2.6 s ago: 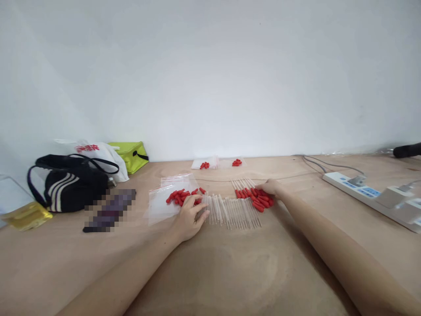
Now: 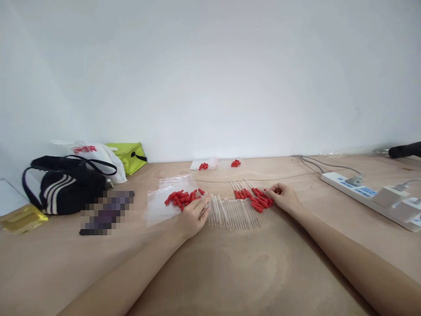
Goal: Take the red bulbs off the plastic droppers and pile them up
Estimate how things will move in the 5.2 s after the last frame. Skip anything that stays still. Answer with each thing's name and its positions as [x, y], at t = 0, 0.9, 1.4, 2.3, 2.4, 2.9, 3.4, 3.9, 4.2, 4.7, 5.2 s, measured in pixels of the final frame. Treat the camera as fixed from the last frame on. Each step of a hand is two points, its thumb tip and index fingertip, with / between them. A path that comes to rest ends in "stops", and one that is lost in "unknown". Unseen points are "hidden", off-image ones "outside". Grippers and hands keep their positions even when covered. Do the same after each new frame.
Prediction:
red dropper bulb: hidden [256, 192] [264, 177] [229, 215] [229, 218] [241, 211] [269, 181] [264, 193] [267, 193] hidden hidden
clear dropper tube: hidden hidden [255, 167] [219, 215] [219, 218] [210, 212] [202, 204] hidden hidden hidden hidden
red dropper bulb: hidden hidden hidden hidden hidden [255, 192] [255, 192] [255, 192] [255, 192] [255, 189] [239, 215]
clear dropper tube: hidden hidden hidden hidden hidden hidden [248, 184] [248, 184] [248, 184] [248, 184] [225, 216]
left hand: [208, 209]/[213, 195] [213, 222]/[215, 203] [211, 217]/[212, 200] [216, 215]/[217, 217] [216, 217]/[216, 219] [204, 213]/[206, 216] [199, 203]/[208, 196] [211, 213]/[214, 204] [209, 211]/[213, 205] [203, 206]/[208, 200] [212, 214]/[216, 204]
right hand: [265, 191]/[269, 194] [259, 192]/[262, 194] [266, 179]/[265, 183] [229, 217]/[228, 213] [229, 218]/[228, 216] [243, 212]/[240, 214] [271, 185]/[272, 183] [263, 192]/[266, 196] [267, 188]/[267, 193] [254, 188]/[260, 192] [242, 215]/[238, 213]

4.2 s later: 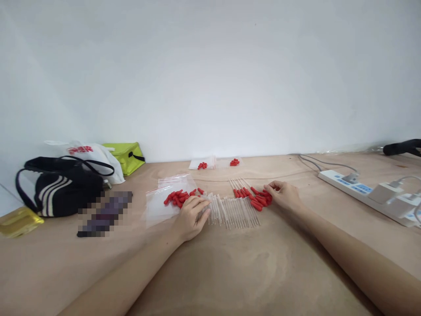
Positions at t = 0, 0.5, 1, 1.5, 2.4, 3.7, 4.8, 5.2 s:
red dropper bulb: [255, 190] [254, 188] [238, 213] [233, 221] [239, 220] hidden hidden hidden
clear dropper tube: [247, 183] [247, 183] [225, 215] [222, 221] [220, 222] hidden hidden hidden
red dropper bulb: hidden hidden [247, 192] [247, 192] [247, 192] [247, 192] [246, 211] [234, 218]
clear dropper tube: hidden hidden hidden [240, 184] [240, 184] [240, 184] [232, 209] [223, 219]
left hand: [208, 210]/[212, 204] [202, 206]/[208, 199] [212, 213]/[216, 204] [220, 219]/[220, 222] [212, 220]/[212, 224] [234, 228]/[233, 211] [209, 217]/[213, 200] [222, 219]/[224, 219]
right hand: [266, 187]/[266, 192] [253, 187]/[259, 191] [241, 214]/[238, 211] [239, 221]/[239, 223] [246, 220]/[242, 222] [254, 187]/[258, 190] [251, 211]/[253, 214] [238, 219]/[239, 219]

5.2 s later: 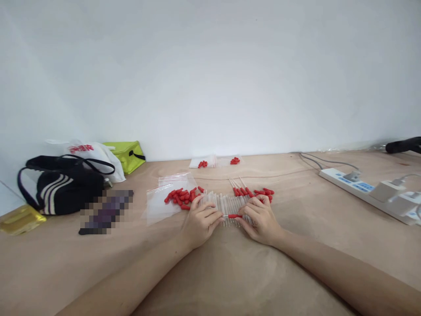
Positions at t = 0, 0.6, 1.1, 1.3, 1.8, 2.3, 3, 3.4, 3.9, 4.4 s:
red dropper bulb: [234, 216] [233, 222] [262, 181] [265, 179] [264, 188] hidden hidden hidden hidden hidden
clear dropper tube: [223, 217] [224, 222] [214, 207] [212, 199] [226, 198] hidden hidden hidden hidden hidden
red dropper bulb: hidden hidden [248, 191] [248, 191] [248, 191] [248, 191] [248, 184] [243, 205] [235, 214] [235, 218]
clear dropper tube: hidden hidden hidden hidden [243, 183] [243, 183] [242, 176] [231, 206] [225, 214] [226, 217]
left hand: [222, 217]/[224, 217] [221, 220]/[220, 224] [207, 210]/[211, 208] [209, 207]/[218, 197] [228, 210]/[231, 189] [234, 223]/[235, 194] [222, 225]/[216, 195] [221, 213]/[219, 192] [224, 213]/[226, 214] [221, 214]/[224, 219]
right hand: [238, 217]/[239, 218] [237, 224]/[238, 226] [264, 186]/[259, 183] [268, 182]/[267, 177] [264, 186]/[266, 188] [265, 184]/[265, 187] [248, 181]/[251, 187] [248, 204]/[248, 207] [236, 215]/[235, 213] [241, 218]/[239, 220]

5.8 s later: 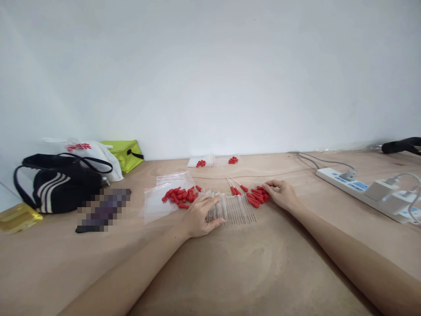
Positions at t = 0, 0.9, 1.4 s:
clear dropper with red bulb: [240, 185] [242, 179] [227, 210]
right hand: [265, 185]/[264, 187] [243, 180]/[248, 186] [237, 210]/[234, 209]

